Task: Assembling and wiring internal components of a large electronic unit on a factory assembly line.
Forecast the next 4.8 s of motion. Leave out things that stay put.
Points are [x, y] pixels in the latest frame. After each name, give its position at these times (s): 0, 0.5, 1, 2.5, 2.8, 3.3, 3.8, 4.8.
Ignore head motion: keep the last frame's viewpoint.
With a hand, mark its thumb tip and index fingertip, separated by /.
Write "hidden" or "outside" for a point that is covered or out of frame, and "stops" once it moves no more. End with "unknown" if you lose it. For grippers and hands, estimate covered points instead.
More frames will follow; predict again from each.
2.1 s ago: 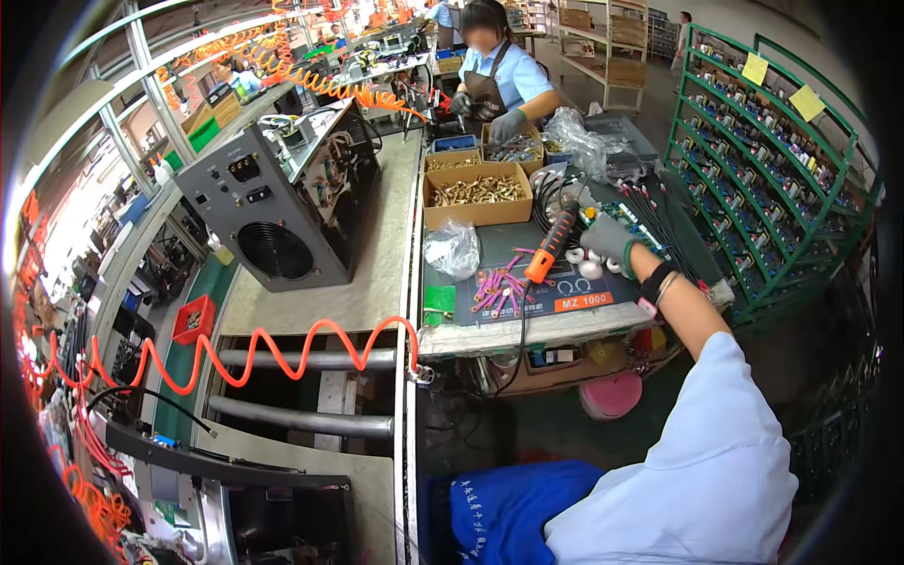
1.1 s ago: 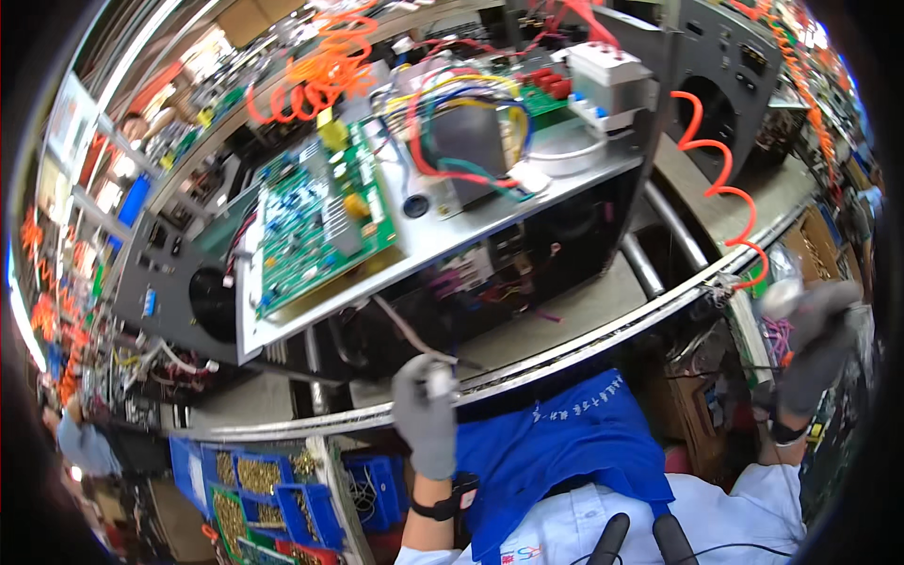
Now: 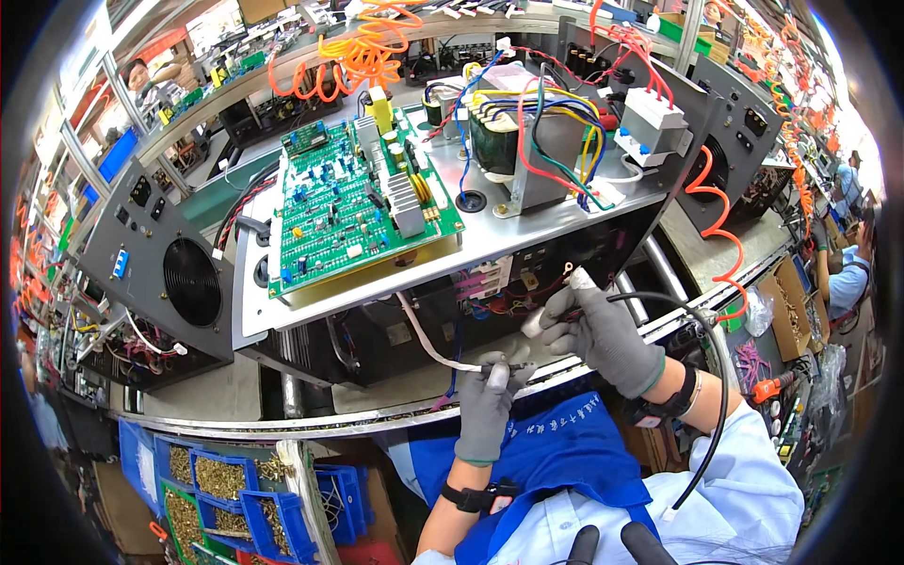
white ferrite ring: [537, 322] [534, 337] [509, 358] [472, 370] [462, 367] [444, 361] stops
black cable with white connectors: [718, 346] [713, 386] [688, 399] [488, 402] [504, 391] [514, 364] hidden hidden
left hand: [499, 362]/[503, 353] [510, 357]/[503, 350] [483, 356]/[500, 333] [471, 363]/[450, 345] [469, 330]/[478, 318] [453, 307]/[469, 302] [450, 303]/[462, 305] [456, 309]/[450, 310]
right hand: [579, 269]/[556, 311] [595, 342]/[564, 380] [564, 355]/[541, 379] [492, 381]/[481, 403] [493, 358]/[480, 373] [506, 327]/[504, 340] [501, 313]/[495, 309] [468, 315]/[459, 280]

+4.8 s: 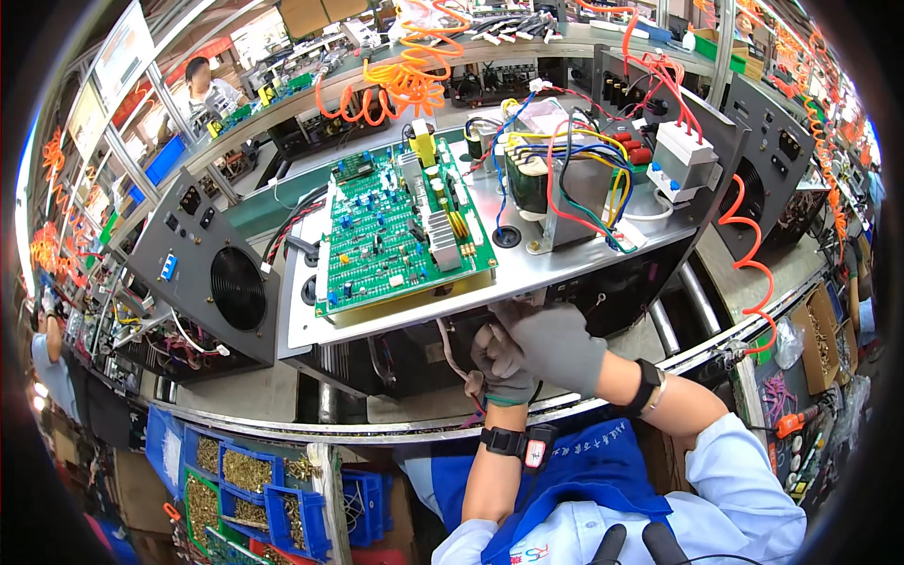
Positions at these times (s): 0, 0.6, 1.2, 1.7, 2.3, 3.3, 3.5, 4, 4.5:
white ferrite ring: [475, 381] [470, 388] [494, 363] stops
black cable with white connectors: hidden hidden [524, 302] [540, 287] [523, 322] [461, 372] [438, 389] [546, 323] hidden
left hand: [492, 333]/[486, 334] [477, 336]/[487, 338] [492, 389]/[484, 372] [520, 365]/[520, 353] [485, 341]/[493, 342] [444, 358]/[429, 328] [410, 345]/[412, 337] [518, 334]/[524, 323] [500, 293]/[483, 273]
right hand: [502, 341]/[495, 307] [500, 333]/[501, 318] [543, 332]/[560, 317] [585, 309]/[596, 287] [578, 361]/[595, 343] [459, 421]/[466, 394] [459, 316]/[459, 297] [538, 271]/[527, 254] [497, 227]/[488, 212]

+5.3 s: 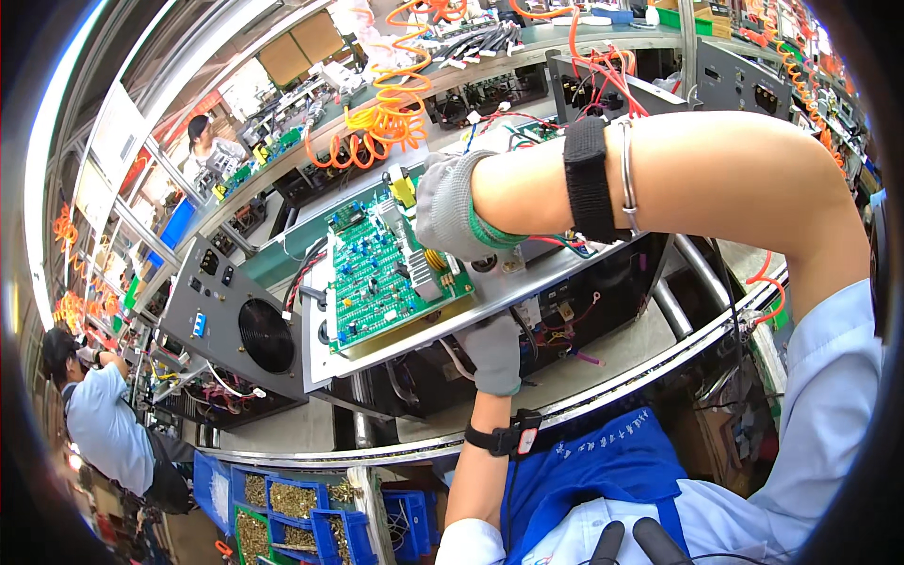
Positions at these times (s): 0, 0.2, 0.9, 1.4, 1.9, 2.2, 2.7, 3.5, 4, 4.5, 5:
white ferrite ring: [503, 374] [503, 374] [503, 374] [503, 374] [503, 374] [503, 374] [503, 374] [514, 360] [512, 361] [511, 361] [504, 376]
black cable with white connectors: hidden hidden hidden hidden [471, 246] [457, 241] [467, 221] stops
left hand: [500, 298]/[483, 287] [493, 309]/[476, 295] [502, 306]/[489, 294] [505, 301]/[467, 279] [523, 331]/[507, 312] [478, 320]/[461, 312] [450, 389]/[439, 382] [494, 409]/[489, 400] [451, 406]/[443, 405] [447, 382]/[466, 382] [440, 398]/[437, 389]
right hand: [471, 236]/[462, 222] [484, 255]/[470, 233] [481, 243]/[472, 223] [490, 256]/[473, 233] [469, 239]/[454, 212] [424, 195]/[436, 173] [541, 134]/[527, 84] [516, 361]/[524, 349] [520, 352]/[524, 354] [520, 349]/[521, 349] [522, 380]/[518, 364]

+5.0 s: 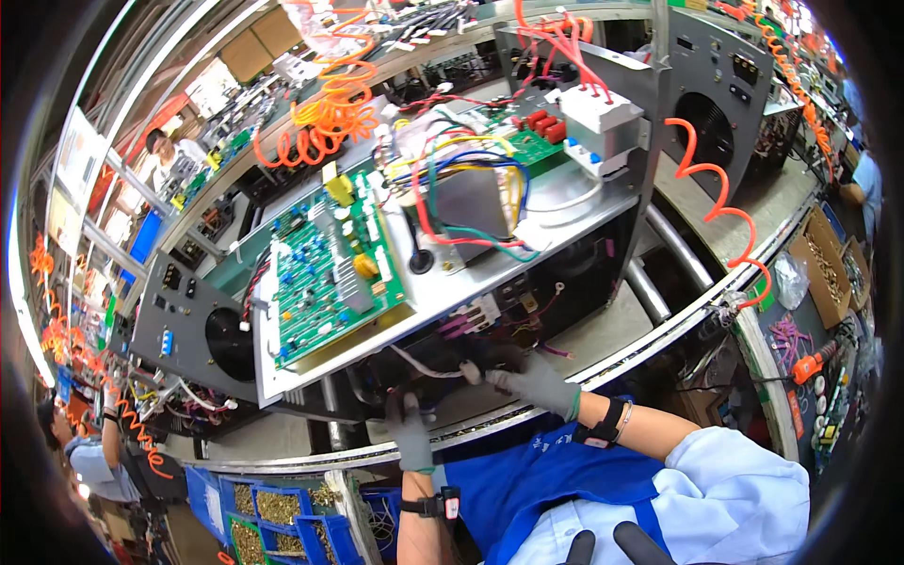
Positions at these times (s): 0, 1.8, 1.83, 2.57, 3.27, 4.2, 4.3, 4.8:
silver pneumatic screwdriver with orange hose: [720, 311] [703, 331] [697, 333] [569, 430] [574, 437] [588, 435] [591, 430] [638, 423]
handful of brass screws: hidden hidden hidden hidden hidden [255, 493] [329, 463] [498, 376]
left hand: [409, 395]/[406, 386] [267, 524]/[258, 525] [263, 527]/[255, 528] [266, 536]/[253, 535] [235, 551]/[228, 549] [241, 484]/[241, 477] [323, 457]/[330, 452] [515, 380]/[506, 370]
right hand: [488, 375]/[485, 358] [673, 353]/[645, 354] [670, 357]/[642, 357] [580, 412]/[565, 394] [585, 444]/[587, 430] [607, 437]/[592, 414] [609, 429]/[594, 408] [644, 448]/[624, 427]

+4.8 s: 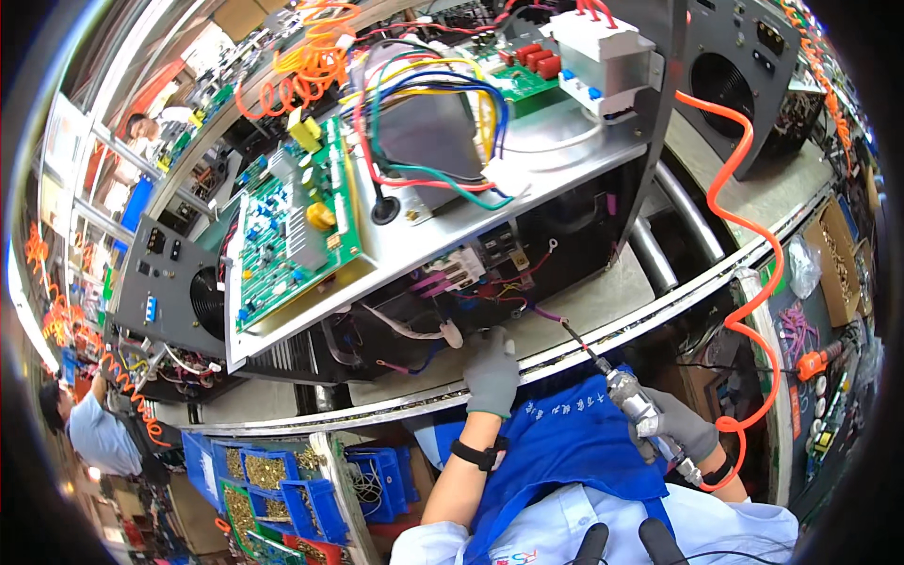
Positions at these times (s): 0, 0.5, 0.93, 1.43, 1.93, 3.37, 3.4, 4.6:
silver pneumatic screwdriver with orange hose: [638, 408] [617, 415] [601, 420] [568, 427] [673, 409] [724, 371] [724, 373] [711, 397]
single brass screw: hidden hidden hidden hidden [563, 343] [637, 258] [636, 258] [611, 303]
red wires with ring terminals: hidden hidden hidden hidden hidden [615, 287] [615, 287] [599, 275]
left hand: [508, 342]/[499, 331] [475, 359]/[470, 344] [481, 372]/[478, 366] [436, 396]/[452, 395] [550, 329]/[561, 331] [605, 265]/[607, 264] [602, 269]/[604, 265] [592, 227]/[589, 226]
right hand: [640, 432]/[622, 405] [619, 438]/[601, 419] [608, 445]/[570, 414] [550, 467]/[508, 461] [702, 418]/[648, 423] [763, 398]/[702, 380] [761, 400]/[701, 381] [747, 424]/[689, 409]

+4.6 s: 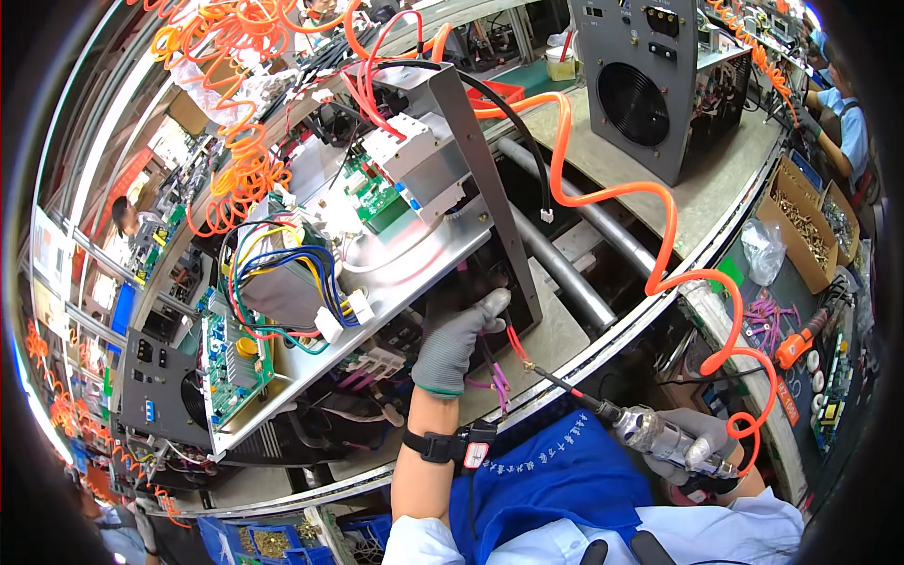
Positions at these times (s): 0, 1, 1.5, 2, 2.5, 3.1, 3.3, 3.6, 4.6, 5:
silver pneumatic screwdriver with orange hose: [655, 435] [660, 449] [653, 442] [644, 439] [628, 433] [625, 434] [626, 428] [631, 423] [604, 423] [604, 437]
single brass screw: [528, 366] [536, 378] [529, 369] [515, 368] [506, 372] [486, 369] [493, 360] [497, 344] [462, 344] [464, 346]
red wires with ring terminals: [514, 340] [516, 336] [510, 341] [502, 343] [505, 344] [510, 343] [517, 332] [522, 325] [496, 330] [499, 336]
left hand: [496, 299]/[498, 295] [501, 290]/[492, 292] [497, 286]/[491, 291] [496, 290]/[487, 289] [504, 287]/[497, 294] [491, 341]/[482, 298] [499, 351]/[478, 305] [486, 369]/[492, 335] [471, 345]/[468, 321] [484, 336]/[487, 323]
right hand: [698, 458]/[638, 448] [691, 479]/[643, 464] [683, 473]/[636, 458] [669, 467]/[627, 450] [651, 465]/[610, 444] [665, 453]/[605, 444] [666, 447]/[608, 440] [674, 443]/[613, 434] [646, 442]/[586, 434] [648, 437]/[572, 444]

